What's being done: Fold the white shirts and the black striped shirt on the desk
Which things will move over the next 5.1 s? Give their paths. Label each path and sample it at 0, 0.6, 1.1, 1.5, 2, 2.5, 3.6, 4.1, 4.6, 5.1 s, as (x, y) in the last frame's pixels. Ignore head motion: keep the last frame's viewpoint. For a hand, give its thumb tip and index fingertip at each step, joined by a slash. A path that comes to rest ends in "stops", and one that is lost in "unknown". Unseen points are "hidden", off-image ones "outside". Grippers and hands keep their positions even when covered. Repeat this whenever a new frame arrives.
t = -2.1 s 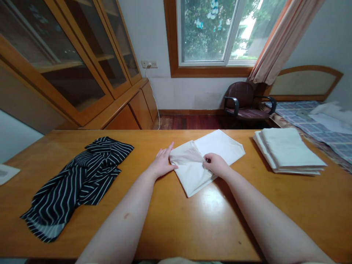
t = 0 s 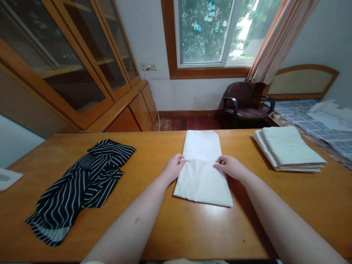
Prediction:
white shirt: (202, 166) (204, 165) (205, 166) (204, 163) (205, 163) (205, 163) (210, 157) (211, 158) (208, 160) (207, 159)
left hand: (185, 160)/(185, 161) (184, 159)/(184, 158) (192, 171)/(192, 158) (187, 161)/(187, 157) (185, 160)/(186, 153) (196, 173)/(198, 162) (193, 175)/(192, 159) (194, 174)/(194, 160) (189, 179)/(184, 164) (193, 167)/(189, 156)
right hand: (214, 164)/(218, 166) (219, 162)/(223, 165) (218, 167)/(225, 170) (220, 159)/(224, 165) (219, 159)/(223, 164) (220, 159)/(223, 164) (209, 164)/(208, 154) (209, 164)/(208, 153) (207, 166)/(206, 155) (206, 166)/(206, 155)

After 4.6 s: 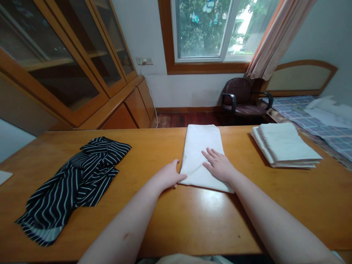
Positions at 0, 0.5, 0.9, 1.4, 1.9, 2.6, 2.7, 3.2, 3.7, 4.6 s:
white shirt: (205, 157) (204, 156) (203, 157) (199, 157) stops
left hand: (185, 177)/(180, 161) (189, 164)/(186, 153) (181, 161)/(186, 153) (199, 174)/(194, 156) (188, 165)/(189, 153) (189, 165)/(190, 153) (190, 165)/(190, 153) (189, 175)/(180, 152) (182, 161)/(179, 153) (179, 156)/(180, 152)
right hand: (203, 163)/(202, 152) (203, 163)/(202, 152) (201, 164)/(201, 152) (199, 165)/(200, 152) (200, 166)/(199, 153) (193, 189)/(194, 158) (199, 194)/(197, 158) (208, 195)/(202, 159) (211, 155)/(214, 153) (214, 152)/(213, 151)

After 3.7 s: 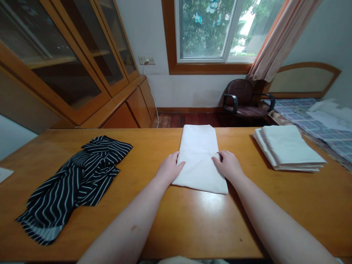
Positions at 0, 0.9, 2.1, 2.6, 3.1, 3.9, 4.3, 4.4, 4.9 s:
white shirt: (199, 158) (199, 157) (199, 157) (196, 149) (194, 152) (195, 158) stops
left hand: (183, 162)/(181, 153) (181, 156)/(182, 152) (184, 164)/(188, 160) (178, 151)/(176, 155) (178, 152)/(177, 151) (177, 157)/(176, 151) (176, 157)/(174, 151) (176, 157)/(174, 152) (177, 157)/(176, 155)
right hand: (213, 157)/(216, 154) (216, 154)/(216, 152) (221, 156)/(206, 160) (210, 159)/(209, 158) (212, 154)/(213, 157) (213, 154)/(212, 158) (213, 154)/(213, 158) stops

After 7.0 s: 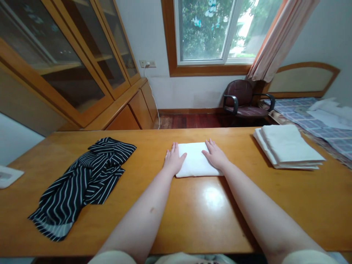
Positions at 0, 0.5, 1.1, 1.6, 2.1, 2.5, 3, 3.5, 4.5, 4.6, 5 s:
white shirt: (197, 159) (196, 159) (196, 173) (201, 190) (201, 180) stops
left hand: (185, 153)/(179, 144) (173, 149)/(176, 146) (182, 158)/(183, 149) (189, 167)/(194, 157) (179, 151)/(181, 152) (181, 154)/(183, 153) (182, 154)/(183, 154) (192, 160)/(193, 152) (197, 169)/(194, 158) (202, 179)/(197, 162) (208, 211)/(215, 195)
right hand: (203, 151)/(206, 141) (208, 147)/(209, 142) (204, 154)/(207, 158) (200, 155)/(197, 151) (205, 148)/(206, 151) (205, 149)/(208, 153) (207, 150)/(208, 153) (200, 153)/(198, 148) (198, 156)/(196, 150) (198, 156)/(196, 150) (201, 153)/(197, 151)

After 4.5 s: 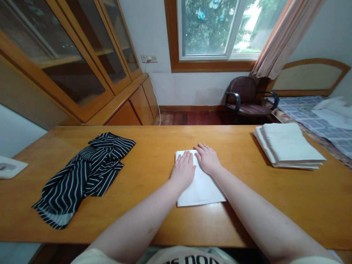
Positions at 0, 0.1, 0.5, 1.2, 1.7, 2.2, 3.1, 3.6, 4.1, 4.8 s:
white shirt: (199, 178) (199, 178) (198, 178) (196, 178) (196, 178) (195, 177) (196, 173) (196, 172) (196, 167) (192, 153)
left hand: (194, 166)/(192, 154) (199, 175)/(195, 159) (202, 206)/(211, 191) (194, 163)/(191, 152) (189, 159)/(188, 150) unknown
right hand: (196, 153)/(194, 147) (196, 153)/(194, 147) (199, 150)/(195, 147) (201, 150)/(197, 148) (194, 167)/(199, 145) (207, 204)/(205, 164) (209, 161)/(207, 160) (210, 160)/(208, 158) (212, 168)/(205, 167) (221, 155)/(208, 152)

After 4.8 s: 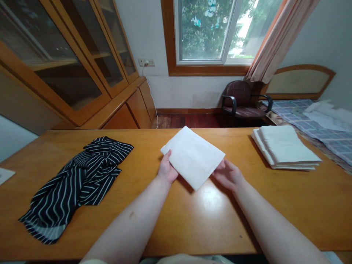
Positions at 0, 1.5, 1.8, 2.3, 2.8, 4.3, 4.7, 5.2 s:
white shirt: (193, 156) (304, 132) (302, 137) (295, 141) (289, 145) (297, 142) stops
black striped shirt: (79, 183) (79, 183) (79, 183) (79, 183) (79, 183) (79, 183) (80, 182) (87, 181)
left hand: (173, 150)/(180, 147) (180, 153)/(187, 152) (180, 153)/(187, 152) (180, 154)/(187, 153) (180, 155)/(187, 153) (176, 159)/(175, 163) (133, 150)/(127, 150) (133, 156)/(131, 152)
right hand: (222, 158)/(209, 156) (337, 144)/(332, 140) (333, 146)/(325, 138) unknown

